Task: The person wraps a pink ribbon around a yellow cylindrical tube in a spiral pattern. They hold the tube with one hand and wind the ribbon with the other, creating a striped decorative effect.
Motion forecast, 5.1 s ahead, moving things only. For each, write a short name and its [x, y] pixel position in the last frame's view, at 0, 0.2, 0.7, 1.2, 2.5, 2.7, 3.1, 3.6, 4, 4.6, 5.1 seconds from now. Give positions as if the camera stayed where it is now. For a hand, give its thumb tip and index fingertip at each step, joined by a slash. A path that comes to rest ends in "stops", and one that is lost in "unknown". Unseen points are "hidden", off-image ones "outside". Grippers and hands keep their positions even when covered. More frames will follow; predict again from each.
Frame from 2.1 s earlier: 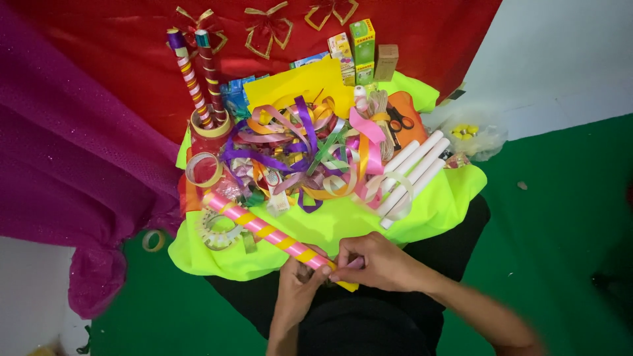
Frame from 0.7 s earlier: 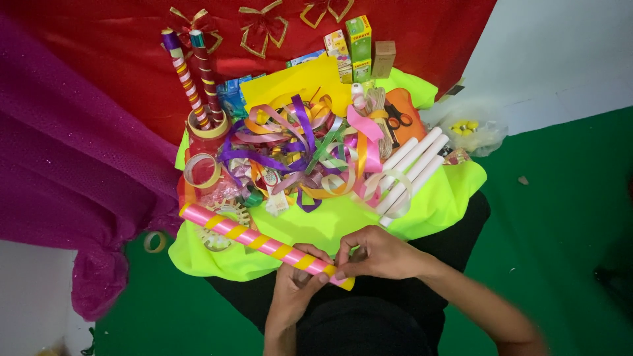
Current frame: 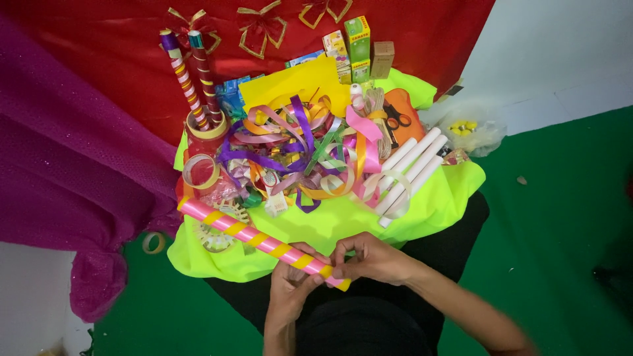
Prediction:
yellow tube wrapped in pink ribbon: [263, 242] [262, 243] [261, 230] [243, 248] [209, 284] [159, 309] [114, 335] [118, 327] [99, 340] [128, 302] [129, 301]
short pale green ribbon strip: [248, 247] [248, 247] [248, 247] [248, 247] [248, 247] [248, 247] [248, 247] [248, 247] [248, 247] [248, 247] [250, 229]
tape roll edged with cut tape pieces: [223, 226] [223, 226] [223, 226] [223, 226] [223, 226] [223, 226] [223, 226] [227, 224] [214, 227] [212, 235] [212, 235]
left hand: [324, 274]/[315, 252] [323, 274]/[312, 253] [329, 273]/[320, 248] [328, 266]/[324, 256] [291, 277]/[282, 270] [246, 283]/[235, 277] [208, 292]/[194, 287] [213, 287]/[197, 281] [195, 293]/[180, 289] [209, 280]/[198, 271] [211, 281]/[200, 272]
right hand: [333, 276]/[337, 273] [334, 275]/[338, 273] [331, 273]/[335, 268] [330, 267]/[333, 262] [295, 279]/[295, 270] [262, 247]/[260, 250] [233, 229]/[229, 223] [233, 232]/[227, 230] [231, 239]/[220, 237] [240, 223]/[233, 211] [243, 214]/[242, 219]

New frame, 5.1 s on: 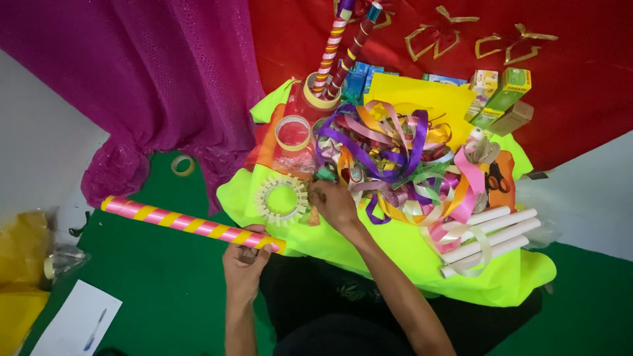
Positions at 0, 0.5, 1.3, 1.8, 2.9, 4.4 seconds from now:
yellow tube wrapped in pink ribbon: [194, 224] [229, 213] [213, 219] [200, 223] [265, 206] [283, 222]
short pale green ribbon strip: [314, 211] [314, 209] [346, 161] [360, 166] stops
left hand: [271, 244]/[264, 230] [293, 251]/[283, 220] [284, 250]/[275, 223] [275, 246]/[267, 224] [317, 248]/[299, 211] [353, 274]/[344, 239]
right hand: [315, 194]/[311, 199] [316, 193]/[313, 194] [366, 150]/[358, 149] [308, 211]/[308, 208] [304, 215]/[303, 212] [355, 279]/[356, 278]

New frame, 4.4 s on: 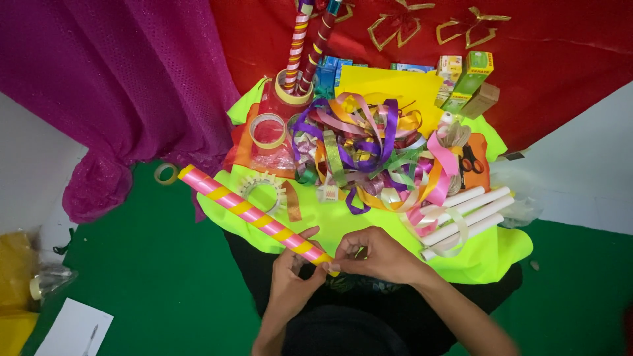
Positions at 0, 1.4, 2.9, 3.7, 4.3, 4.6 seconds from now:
yellow tube wrapped in pink ribbon: [258, 220] [258, 241] [281, 243] [276, 263] [272, 275] [272, 284]
left hand: [331, 264]/[321, 231] [344, 271]/[331, 255] [359, 270]/[348, 255] [365, 275]/[351, 261] [365, 274]/[350, 265] [366, 276]/[352, 268]
right hand: [331, 268]/[333, 268] [360, 276]/[356, 268] [368, 283]/[367, 263] [374, 272]/[373, 265] [374, 266]/[382, 262] [372, 261]/[386, 260]

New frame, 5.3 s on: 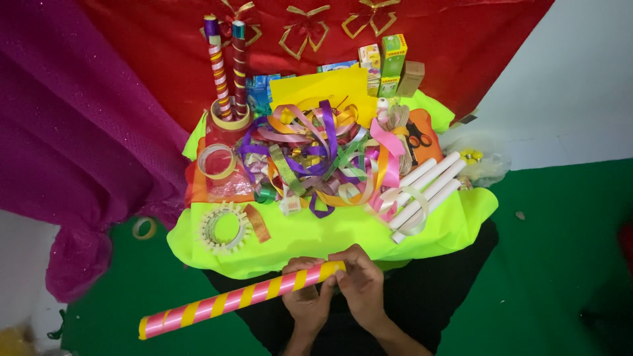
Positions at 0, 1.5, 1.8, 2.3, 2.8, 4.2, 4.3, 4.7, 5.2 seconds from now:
yellow tube wrapped in pink ribbon: [242, 298] [239, 299] [238, 306] [241, 306] [248, 276] [248, 261] [248, 260] [247, 263] [258, 252]
left hand: [332, 273]/[312, 267] [334, 273]/[313, 264] [332, 276]/[310, 270] [338, 278]/[317, 271] [332, 275]/[315, 264] [322, 274]/[318, 261] [324, 275]/[319, 260] [325, 276]/[319, 261] [326, 275]/[327, 265]
right hand: [336, 268]/[330, 261] [335, 266]/[330, 261] [333, 267]/[329, 263] [343, 256]/[340, 268] [334, 280]/[335, 266] [334, 279]/[336, 272] [335, 281]/[341, 269] [333, 281]/[336, 273] [333, 289]/[338, 271]

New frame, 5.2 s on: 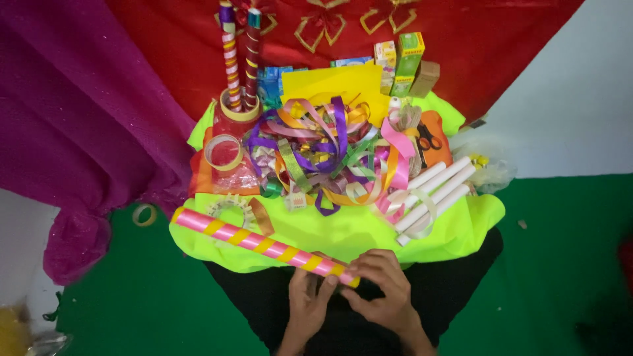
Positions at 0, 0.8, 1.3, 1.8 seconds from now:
yellow tube wrapped in pink ribbon: [266, 247] [337, 236] [326, 225] [330, 226]
left hand: [334, 275]/[335, 264] [342, 299]/[329, 284] [331, 223]/[332, 217] [332, 226]/[339, 210]
right hand: [341, 289]/[348, 271] [337, 264]/[337, 247] [336, 251]/[338, 235] [331, 268]/[333, 255]

